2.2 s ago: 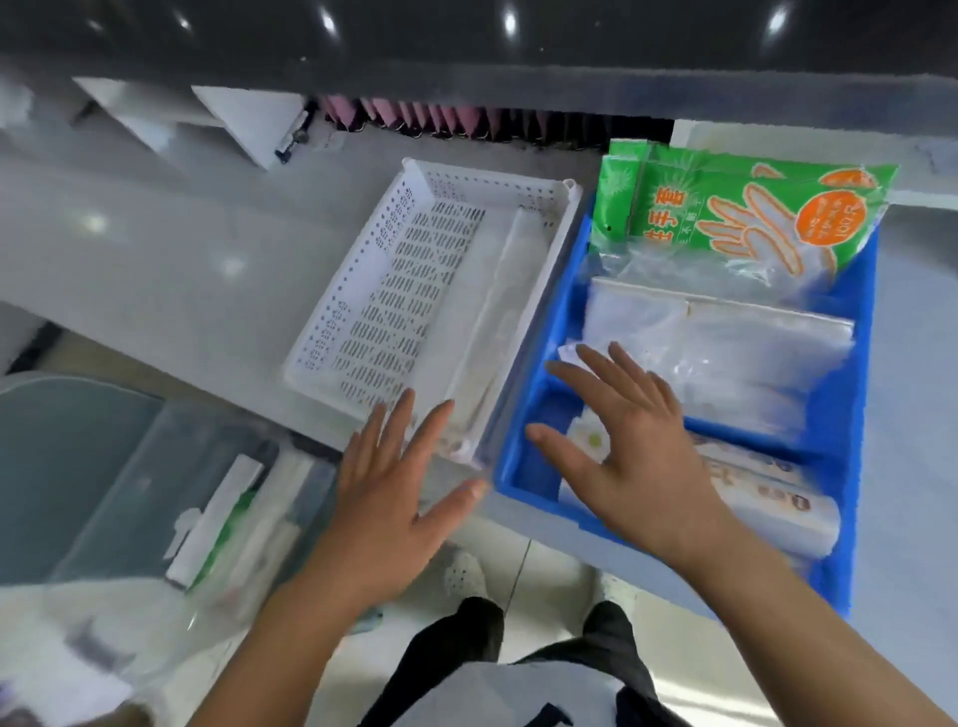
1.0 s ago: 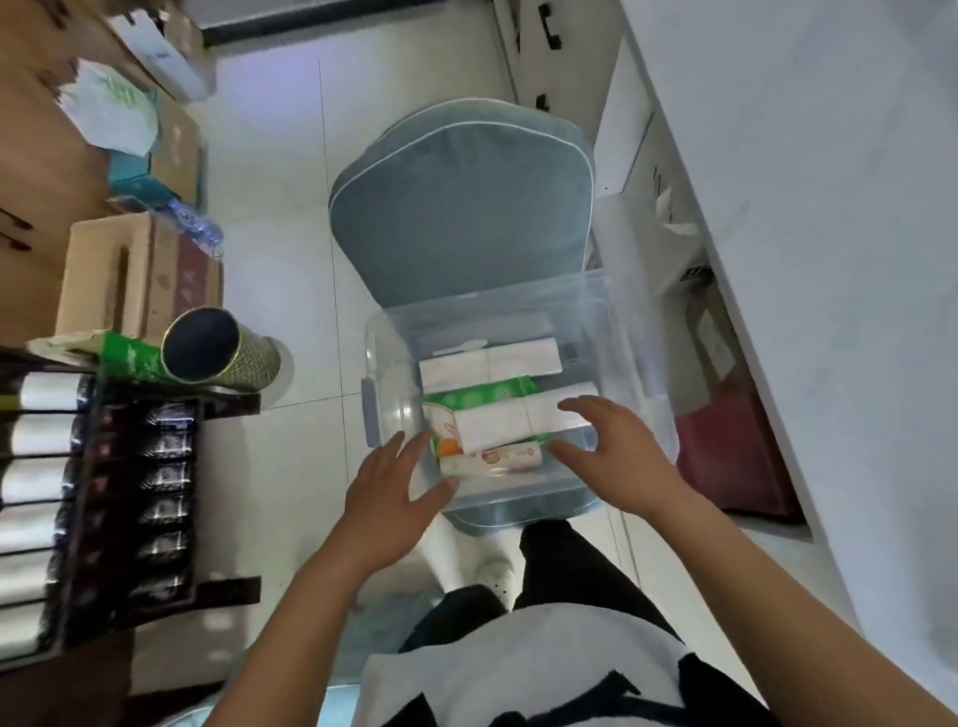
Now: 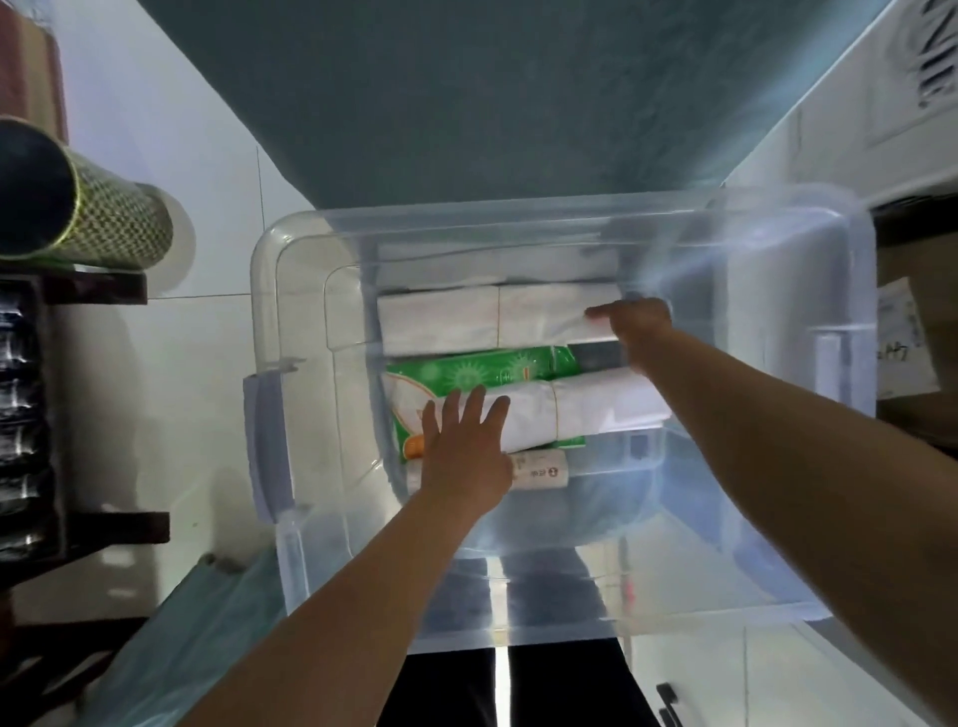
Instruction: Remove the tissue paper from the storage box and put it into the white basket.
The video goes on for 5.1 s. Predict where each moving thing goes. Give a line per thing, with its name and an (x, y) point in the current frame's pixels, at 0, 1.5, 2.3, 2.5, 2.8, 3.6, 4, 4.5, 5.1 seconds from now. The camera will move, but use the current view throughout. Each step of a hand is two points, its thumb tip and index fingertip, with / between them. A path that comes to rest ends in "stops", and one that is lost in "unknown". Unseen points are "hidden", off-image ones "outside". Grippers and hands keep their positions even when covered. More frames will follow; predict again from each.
white tissue paper bundles: (551, 409) (568, 414) (558, 454) (562, 456) (591, 490) hidden hidden outside hidden
left hand: (503, 448)/(502, 388) (536, 417)/(556, 397) (499, 434)/(527, 407) (501, 442)/(527, 416) (504, 482)/(544, 435) unknown
right hand: (578, 315)/(597, 315) (624, 396)/(601, 387) (622, 445)/(600, 431) (635, 454)/(614, 438) (686, 490)/(674, 460) unknown

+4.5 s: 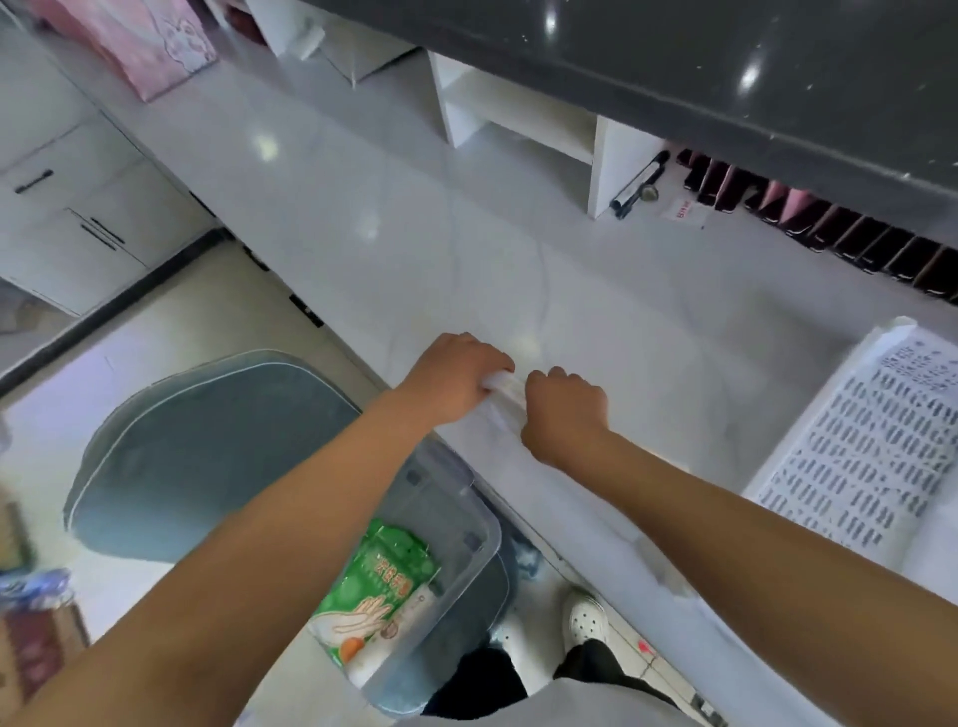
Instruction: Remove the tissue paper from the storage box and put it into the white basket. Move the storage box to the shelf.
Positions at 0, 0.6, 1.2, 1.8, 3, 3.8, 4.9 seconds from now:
white tissue paper bundles: (509, 396) (637, 462) (933, 563) (875, 502) (847, 494) (847, 494) hidden
left hand: (485, 378)/(504, 377) (601, 476)/(622, 425) (914, 547)/(920, 515) (851, 527)/(866, 466) (725, 634)/(749, 539) outside/(324, 679) (232, 683)/(222, 668)
right hand: (535, 417)/(537, 395) (630, 467)/(637, 447) outside/(954, 571) (912, 545)/(920, 506) outside/(931, 700) outside/(487, 686) (408, 482)/(439, 464)

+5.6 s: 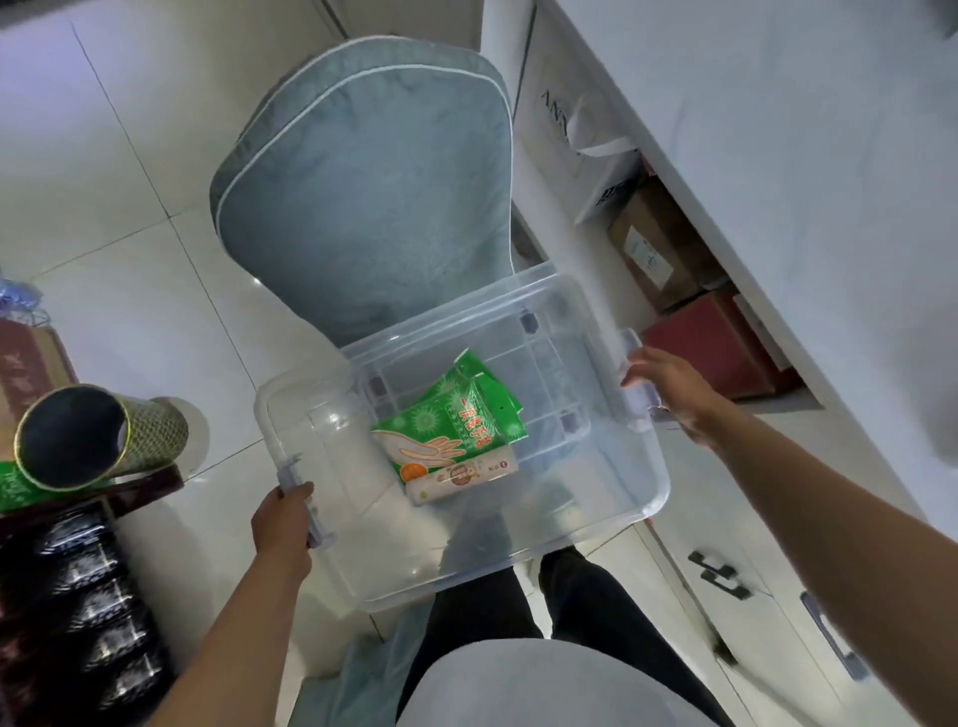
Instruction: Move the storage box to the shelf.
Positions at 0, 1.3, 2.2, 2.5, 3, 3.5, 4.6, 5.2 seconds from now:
clear plastic storage box: (461, 438) (764, 587) outside outside hidden hidden outside outside
left hand: (313, 488)/(312, 488) (688, 705)/(584, 613) unknown
right hand: (622, 382)/(616, 376) outside unknown

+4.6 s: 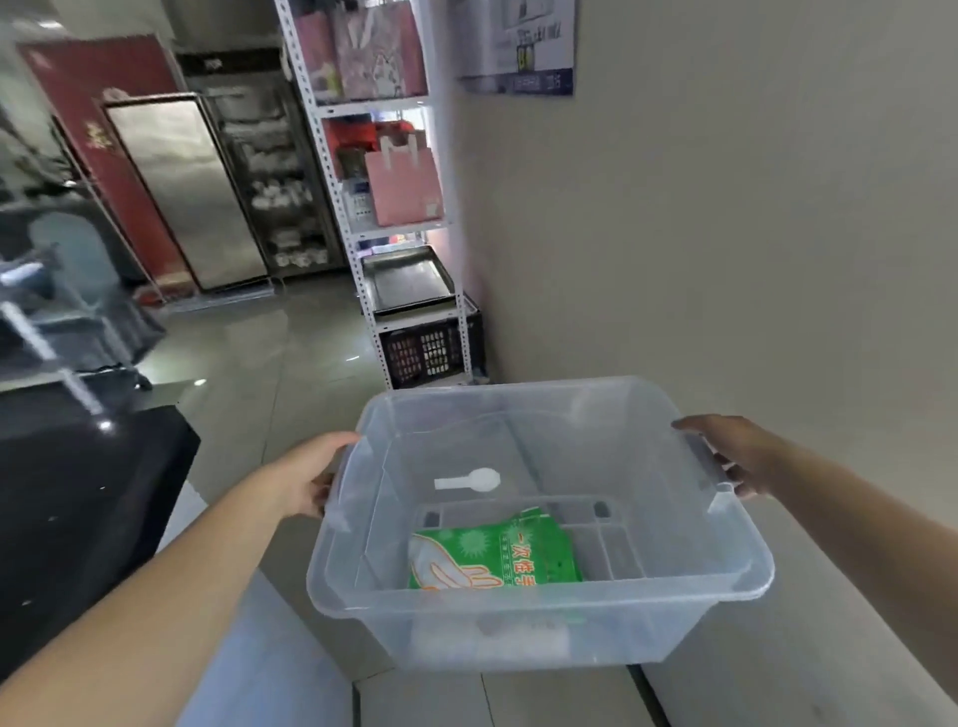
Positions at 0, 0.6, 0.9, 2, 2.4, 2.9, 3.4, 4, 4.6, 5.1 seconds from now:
clear plastic storage box: (531, 517) (393, 354) (344, 328) (200, 280) (238, 266) (263, 264) (257, 267) (294, 322) (326, 351) (323, 352)
left hand: (371, 443)/(361, 459) (282, 330)/(279, 350) (246, 309)/(243, 324) (129, 264)/(130, 268) (192, 244)/(189, 250) (243, 241)/(243, 247) (262, 245)/(259, 249) (307, 296)/(305, 301) (336, 322)/(336, 329) (339, 322)/(345, 321)
right hand: (663, 424)/(677, 444) (469, 292)/(478, 303) (405, 285)/(411, 290) (254, 252)/(262, 262) (289, 256)/(294, 264) (302, 262)/(297, 271) (266, 269)/(260, 277) (293, 334)/(288, 334) (334, 359)/(331, 368) (364, 336)/(370, 332)

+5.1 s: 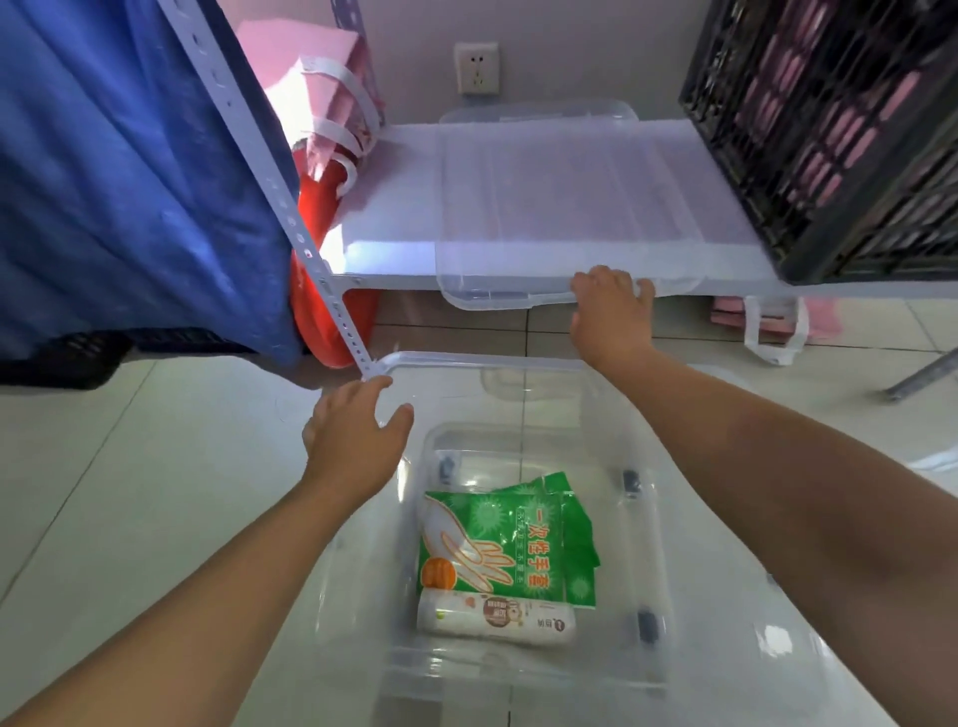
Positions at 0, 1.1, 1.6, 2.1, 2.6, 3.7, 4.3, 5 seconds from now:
clear plastic storage box: (554, 547) (554, 547) (554, 547) (554, 547) (552, 546) (551, 534) (473, 610) (521, 617)
clear plastic box lid: (566, 202) (661, 31) (603, 240) (567, 522) (557, 523) (557, 516) (470, 602) (525, 610)
left hand: (404, 399)/(386, 376) (376, 273)/(349, 246) (282, 331)/(299, 317) (339, 521)/(346, 511) (353, 486)/(320, 500) (354, 489)/(334, 483) (325, 418)/(291, 371) (251, 600)/(280, 546)
right hand: (592, 315)/(579, 287) outside outside (827, 548)/(811, 519) (757, 528)/(765, 503) (753, 522)/(823, 561) (710, 592)/(733, 584) (769, 565)/(726, 525)

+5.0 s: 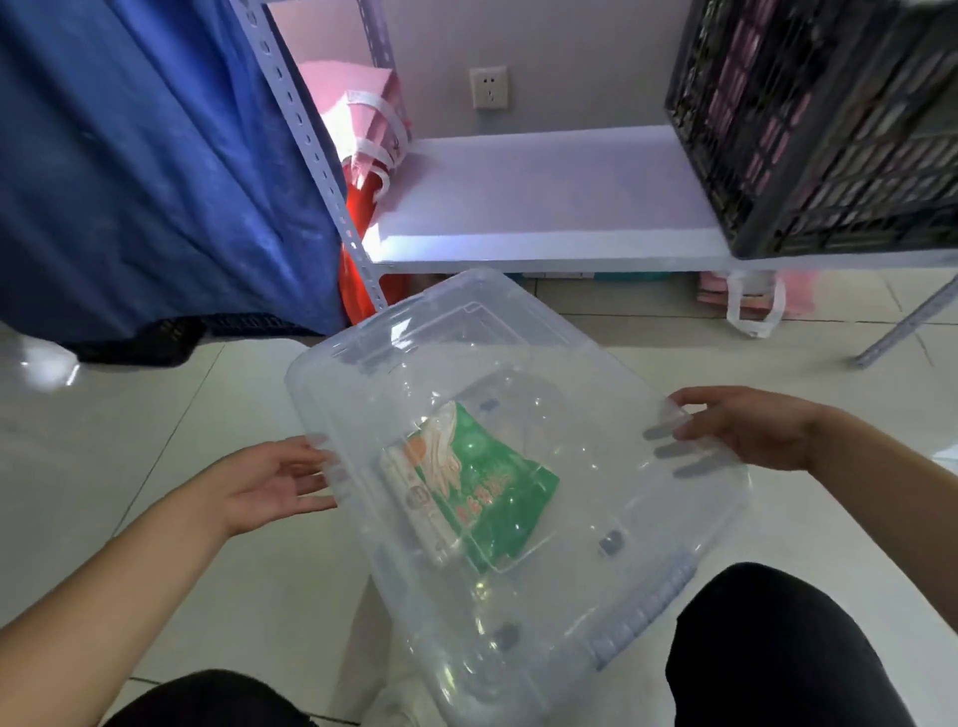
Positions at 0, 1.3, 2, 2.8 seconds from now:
clear plastic storage box: (509, 487) (533, 194) (529, 159) (526, 142)
clear plastic box lid: (509, 472) (533, 110) (530, 50) (528, 37)
left hand: (329, 465)/(344, 441) (413, 252)/(378, 168) (432, 147)/(428, 113) (433, 113)/(431, 55)
right hand: (679, 444)/(659, 427) (693, 144)/(683, 157) (618, 145)/(638, 98) (624, 114)/(633, 41)

